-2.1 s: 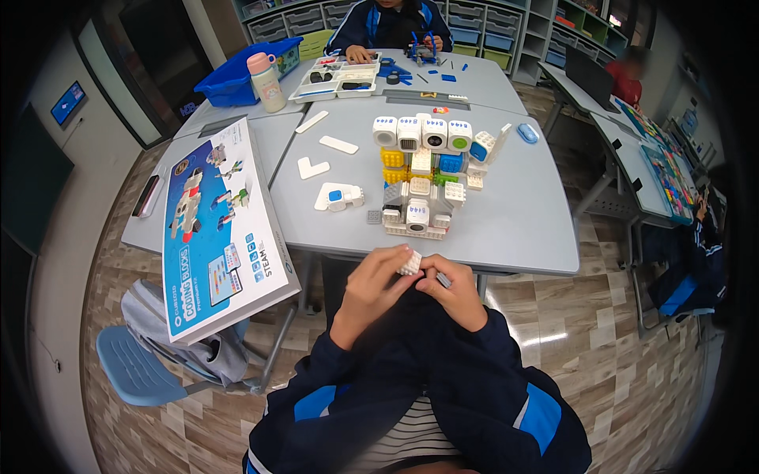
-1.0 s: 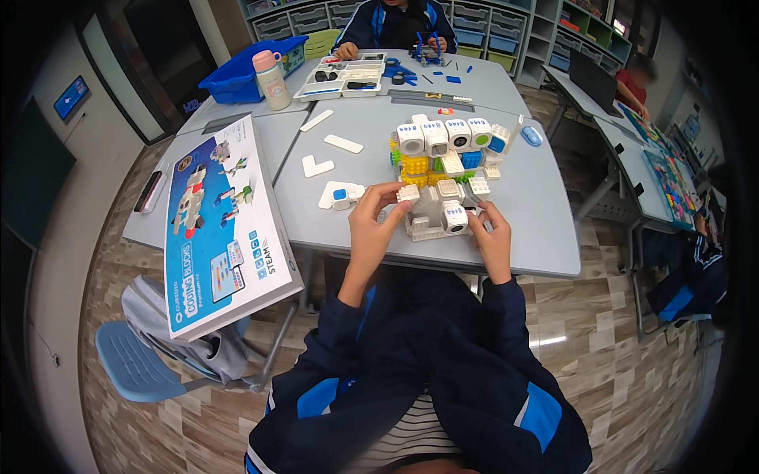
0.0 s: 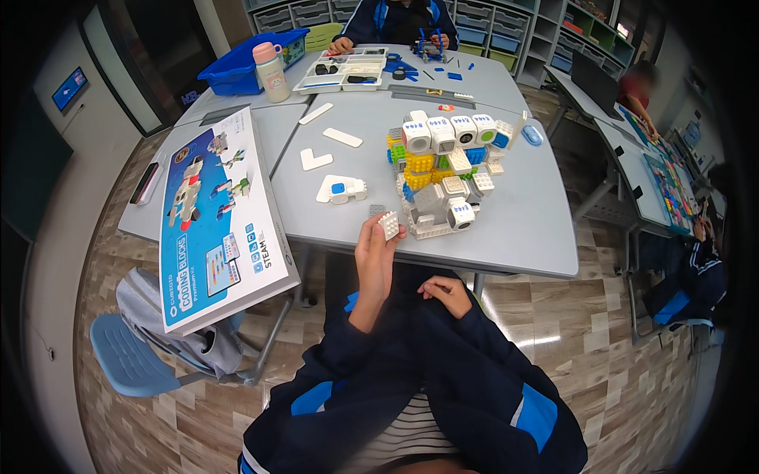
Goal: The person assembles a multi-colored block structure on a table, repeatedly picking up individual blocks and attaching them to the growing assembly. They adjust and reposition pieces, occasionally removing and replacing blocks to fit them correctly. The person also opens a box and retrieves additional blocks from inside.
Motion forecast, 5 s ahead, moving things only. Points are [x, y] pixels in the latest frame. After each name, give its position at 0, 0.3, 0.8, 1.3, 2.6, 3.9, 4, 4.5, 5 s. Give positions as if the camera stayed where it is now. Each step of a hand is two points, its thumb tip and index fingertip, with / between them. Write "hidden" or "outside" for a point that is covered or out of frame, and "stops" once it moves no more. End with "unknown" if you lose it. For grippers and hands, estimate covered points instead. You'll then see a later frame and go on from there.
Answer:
white studded cube: [388, 225] [405, 264] [415, 279] [424, 293] [407, 220] [406, 219] [407, 218] [388, 215] [420, 197]
small gray connector plate: hidden hidden [458, 303] [447, 290] [419, 201] hidden hidden hidden hidden
left hand: [374, 224]/[386, 212] [391, 258]/[411, 253] [457, 306]/[454, 295] [443, 297]/[444, 282] [429, 218]/[414, 191] [422, 218]/[418, 195] [420, 218]/[417, 195] [370, 206]/[401, 197] [422, 209]/[418, 182]
right hand: [427, 286]/[421, 290] [464, 269]/[460, 269] [479, 276]/[475, 276] [452, 286]/[442, 287] [439, 214]/[429, 196] [433, 218]/[432, 210] [433, 219]/[430, 209] [484, 241]/[487, 213] [486, 202]/[478, 196]

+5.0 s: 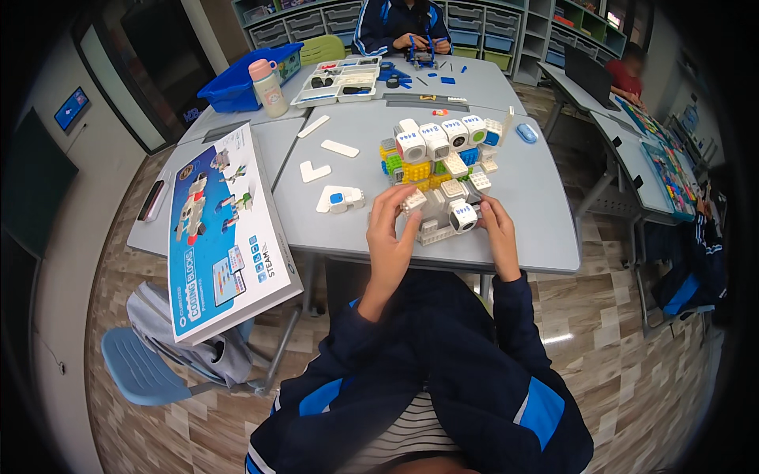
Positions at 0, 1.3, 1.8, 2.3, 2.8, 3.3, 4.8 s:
white module with blue face: [345, 199] [345, 199] [345, 199] [345, 199] [345, 199] [345, 199] [360, 181]
left hand: [417, 213]/[412, 187] [410, 216]/[406, 189] [409, 213]/[406, 190] [418, 218]/[404, 187] [426, 216]/[406, 190] [417, 216]/[397, 186] [366, 190]/[353, 192]
right hand: [482, 203]/[475, 198] [463, 216]/[468, 214] [461, 217]/[467, 214] [462, 216]/[472, 200] [458, 213]/[479, 184] [457, 212]/[474, 186] [476, 218]/[478, 216]

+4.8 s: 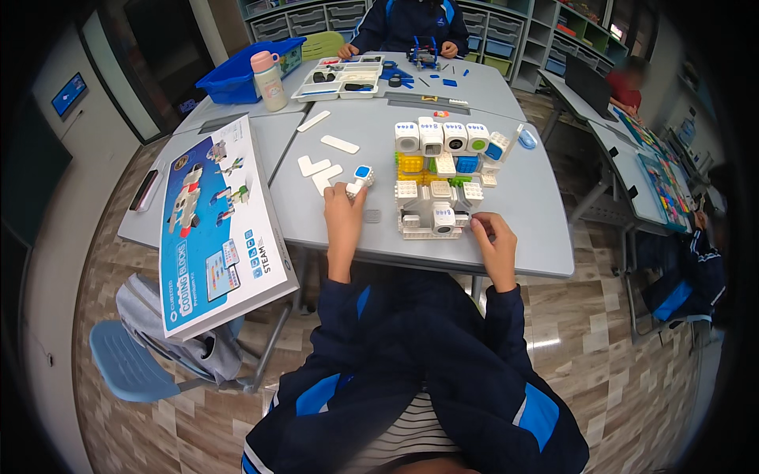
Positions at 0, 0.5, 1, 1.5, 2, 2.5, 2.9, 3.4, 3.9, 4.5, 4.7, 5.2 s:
multi-colored block structure: [441, 177] [441, 177] [441, 177] [441, 177] [445, 171] [472, 181] [475, 188] [486, 188] [482, 188] [482, 187] [479, 186] [466, 187]
white studded cube: [407, 191] [407, 191] [407, 191] [407, 191] [418, 191] [512, 213] [513, 213] [512, 212] [509, 213] [508, 212] [502, 211] [475, 218]
white module with blue face: [359, 179] [362, 170] [363, 186] [362, 192] stops
green studded cube: hidden hidden hidden hidden [408, 159] [477, 174] [473, 176] [470, 176] [468, 178] [467, 178] [465, 176] [419, 183]
left hand: [364, 188]/[351, 190] [365, 182]/[375, 172] [368, 197]/[357, 194] [378, 220]/[368, 199] [413, 215]/[406, 184] [482, 276]/[489, 237] [478, 274]/[485, 243] [464, 187]/[468, 161] [460, 188]/[466, 167] [457, 189]/[467, 167] [453, 184]/[467, 164] [416, 201]/[412, 164]
right hand: [475, 220]/[476, 218] [475, 221]/[477, 219] [475, 221]/[477, 219] [475, 223]/[477, 220] [483, 222]/[487, 206] [527, 214]/[524, 201] [521, 219]/[515, 206] [520, 213]/[519, 197] [509, 204]/[505, 192] [505, 205]/[502, 192] [504, 205]/[501, 192] [495, 218]/[501, 203]

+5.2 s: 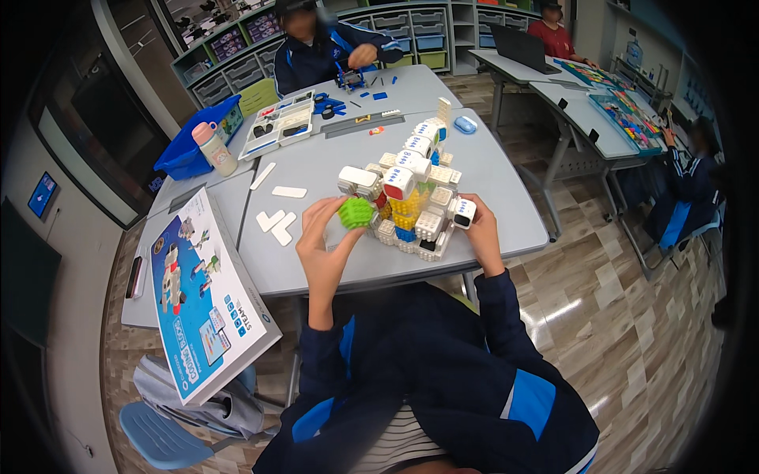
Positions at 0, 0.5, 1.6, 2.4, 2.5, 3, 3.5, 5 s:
multi-colored block structure: [412, 197] [398, 213] [391, 213] stops
white studded cube: [428, 224] [370, 239] [361, 240] stops
small gray connector plate: [339, 250] [339, 250] [339, 250] [339, 250] [339, 250] [339, 250] [339, 250] [379, 330]
green studded cube: [355, 212] [344, 235] [342, 253] [350, 256] [351, 256] [326, 257] [323, 265] [316, 268]
left hand: [359, 229]/[342, 197] [351, 248]/[334, 222] [348, 261]/[332, 240] [359, 263]/[345, 243] [360, 263]/[345, 243] [338, 262]/[320, 244] [332, 271]/[313, 257] [324, 273]/[305, 262]
right hand: [452, 216]/[453, 199] [426, 255]/[443, 242] [462, 226]/[452, 228] [460, 228]/[452, 229] [460, 228]/[452, 229] [461, 229]/[453, 230] [474, 227]/[463, 231] [381, 331]/[370, 313]

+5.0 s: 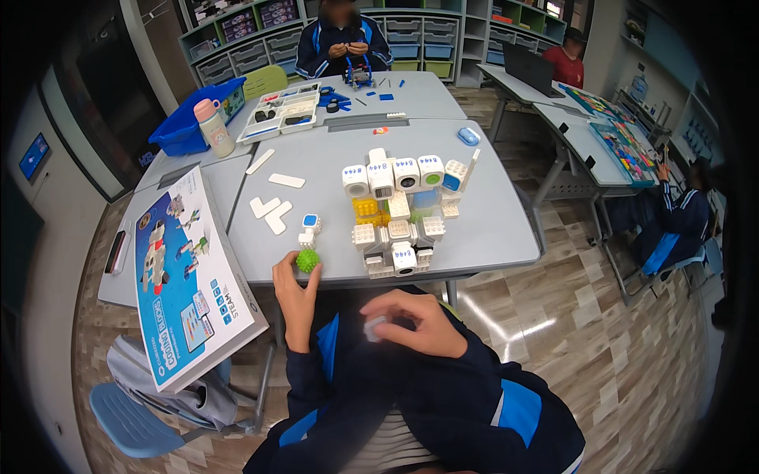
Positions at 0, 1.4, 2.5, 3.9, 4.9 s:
small gray connector plate: [375, 328] [410, 414] [386, 333] [382, 277] [378, 278]
green studded cube: [308, 261] [311, 268] [351, 273] [369, 290] [364, 287]
left hand: [316, 267]/[298, 253] [321, 273]/[304, 258] [362, 290]/[338, 258] [384, 302]/[362, 268] [376, 298]/[360, 266]
right hand: [377, 329]/[366, 311] [415, 416]/[401, 426] [392, 341]/[384, 319] [391, 294]/[385, 271] [392, 299]/[383, 277]

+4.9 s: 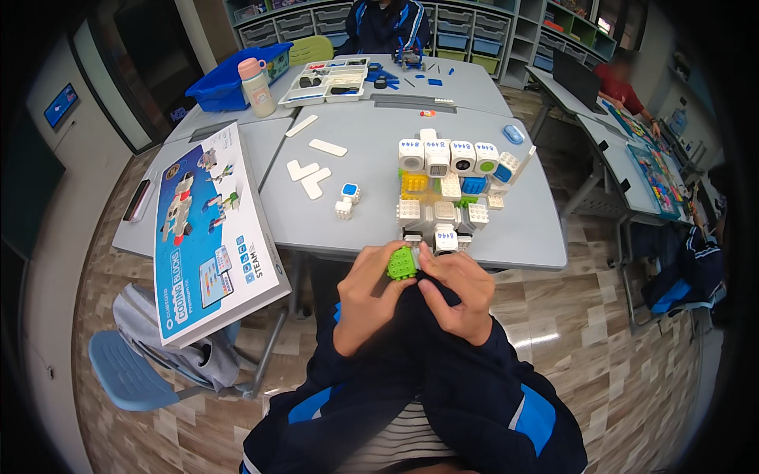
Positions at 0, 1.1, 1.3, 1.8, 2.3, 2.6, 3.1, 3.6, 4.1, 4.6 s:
multi-colored block structure: [446, 193] [447, 195] [446, 195] [462, 202] [468, 207] [467, 207] [465, 211] stops
white studded cube: [409, 211] [412, 214] [411, 214] [433, 228] [441, 234] [440, 234] [435, 237] [428, 236] [429, 236] [434, 238]
green studded cube: [401, 263] [386, 177] [385, 177] [407, 190] [415, 195] [414, 194] [409, 200] stops
white L-shaped plate: [300, 172] [300, 172] [300, 172] [300, 172] [299, 166] hidden hidden hidden [315, 178] [315, 178]
white L-shaped plate: [313, 181] [313, 181] [313, 181] [313, 181] [309, 174] [307, 171] [306, 161] [298, 201] [318, 203] [309, 202]
white straight flat strip: [328, 147] [328, 147] [328, 147] [328, 147] [328, 147] [335, 134] [345, 135] [341, 164] stops
white straight flat strip: [301, 126] [301, 126] [301, 126] [301, 126] [301, 126] [300, 126] [313, 127] [318, 149] [312, 154] [312, 154]
left hand: [410, 276]/[400, 241] [392, 192]/[391, 162] [391, 194]/[388, 163] [389, 206]/[380, 167] [352, 168]/[324, 149] [357, 142]/[323, 121] [351, 134]/[330, 124] [338, 160]/[321, 145] [311, 212]/[305, 196] [304, 210]/[296, 197]
right hand: [427, 280]/[423, 256] [479, 181]/[477, 161] [477, 182]/[475, 160] [493, 190]/[494, 163] [504, 198]/[506, 171] [503, 200]/[505, 173] [501, 203]/[501, 176] [496, 200]/[494, 179] [498, 201]/[496, 180] [501, 201]/[502, 178]

